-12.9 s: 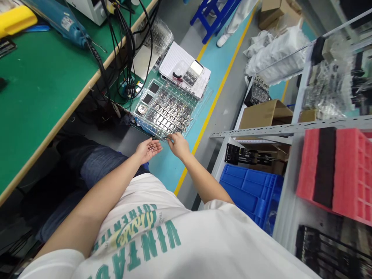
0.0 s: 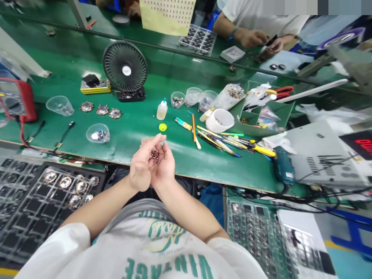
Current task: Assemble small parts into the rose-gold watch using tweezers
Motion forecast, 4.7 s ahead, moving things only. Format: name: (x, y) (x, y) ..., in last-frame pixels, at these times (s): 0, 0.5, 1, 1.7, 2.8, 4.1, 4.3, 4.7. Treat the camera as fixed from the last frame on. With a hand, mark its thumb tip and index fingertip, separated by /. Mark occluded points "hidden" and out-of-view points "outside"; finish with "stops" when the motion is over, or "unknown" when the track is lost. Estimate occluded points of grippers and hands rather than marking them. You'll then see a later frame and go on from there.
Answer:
handful of small rose-gold parts: (155, 155) (167, 152) (170, 143) (170, 143) (161, 136) (164, 140) stops
clear cup of blue and white parts: (98, 134) (98, 134) (98, 134) (98, 134) (106, 137) (125, 138) stops
left hand: (135, 166)/(157, 137) (194, 214)/(211, 189) (173, 194)/(190, 185) (144, 159)/(146, 154) (119, 140)/(91, 124) (132, 146)/(113, 129) stops
right hand: (162, 141)/(154, 138) (167, 133)/(167, 146) (170, 131)/(169, 136) (170, 126)/(171, 133) (169, 114)/(160, 126) (156, 118)/(163, 137) stops

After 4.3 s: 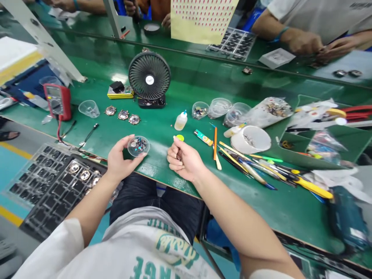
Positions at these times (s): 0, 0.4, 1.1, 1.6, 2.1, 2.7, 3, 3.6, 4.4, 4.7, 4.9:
handful of small rose-gold parts: (179, 156) (181, 155) (184, 154) (174, 158) (181, 149) (179, 153) (184, 150) (192, 147) hidden hidden hidden
clear cup of blue and white parts: (138, 146) (140, 144) (97, 108) (105, 120) stops
clear cup of rose-gold and dark parts: (237, 115) (237, 115) (237, 115) (237, 115) (240, 116) (226, 112) (155, 151) (155, 158) (157, 159) stops
left hand: (145, 154)/(131, 137) (146, 154)/(132, 134) (107, 113)/(94, 98) (131, 147)/(128, 128) (229, 113)/(227, 110) (212, 121)/(203, 122) (150, 161)/(149, 161) (159, 169)/(153, 139) (160, 168)/(155, 142) stops
right hand: (171, 131)/(177, 151) (172, 131)/(178, 150) (175, 135)/(179, 150) (166, 135)/(172, 154) (175, 129)/(181, 145) (171, 133)/(179, 147) (179, 128)/(183, 144) (190, 119)/(192, 139) (239, 87)/(241, 96) (226, 108)/(231, 108) (228, 108)/(234, 105)

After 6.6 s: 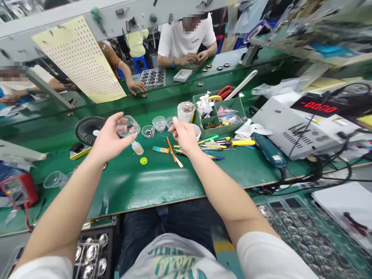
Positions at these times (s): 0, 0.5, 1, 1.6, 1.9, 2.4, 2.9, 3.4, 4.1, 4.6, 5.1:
clear cup of rose-gold and dark parts: (127, 127) (173, 124) stops
left hand: (136, 134)/(123, 114) (146, 128)/(133, 106) (122, 185)/(114, 175) (131, 185)/(128, 175) (138, 194)/(129, 177) (134, 208)/(124, 188) (60, 202)/(89, 184) (72, 212)/(104, 187) (165, 245)/(167, 232) (121, 246)/(121, 249) (66, 254)/(66, 251)
right hand: (173, 112)/(170, 130) (175, 115)/(169, 132) (162, 85)/(163, 106) (134, 170)/(135, 168) (135, 199)/(126, 186) (138, 199)/(126, 187) (136, 201)/(127, 188) (136, 233)/(131, 219) (133, 206)/(125, 188) (129, 223)/(118, 219) (130, 202)/(126, 195)

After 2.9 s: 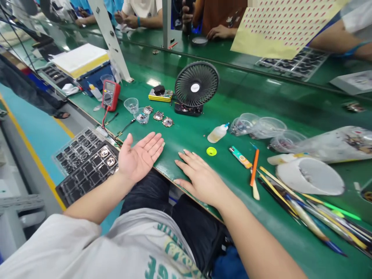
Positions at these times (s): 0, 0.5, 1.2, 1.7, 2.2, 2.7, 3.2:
rose-gold watch case: (168, 122) (168, 122) (168, 122) (168, 122) (168, 122) (168, 122) (190, 151)
left hand: (130, 130)/(153, 134) (134, 146)/(162, 147) (178, 241)/(186, 233) (138, 193)/(135, 193) (108, 162)/(108, 160) (171, 129)/(169, 111) (187, 154)/(193, 126)
right hand: (174, 180)/(173, 162) (165, 209)/(166, 192) (172, 183)/(173, 161) (169, 199)/(161, 186) (172, 177)/(171, 168) (176, 178)/(172, 170) (195, 154)/(192, 144)

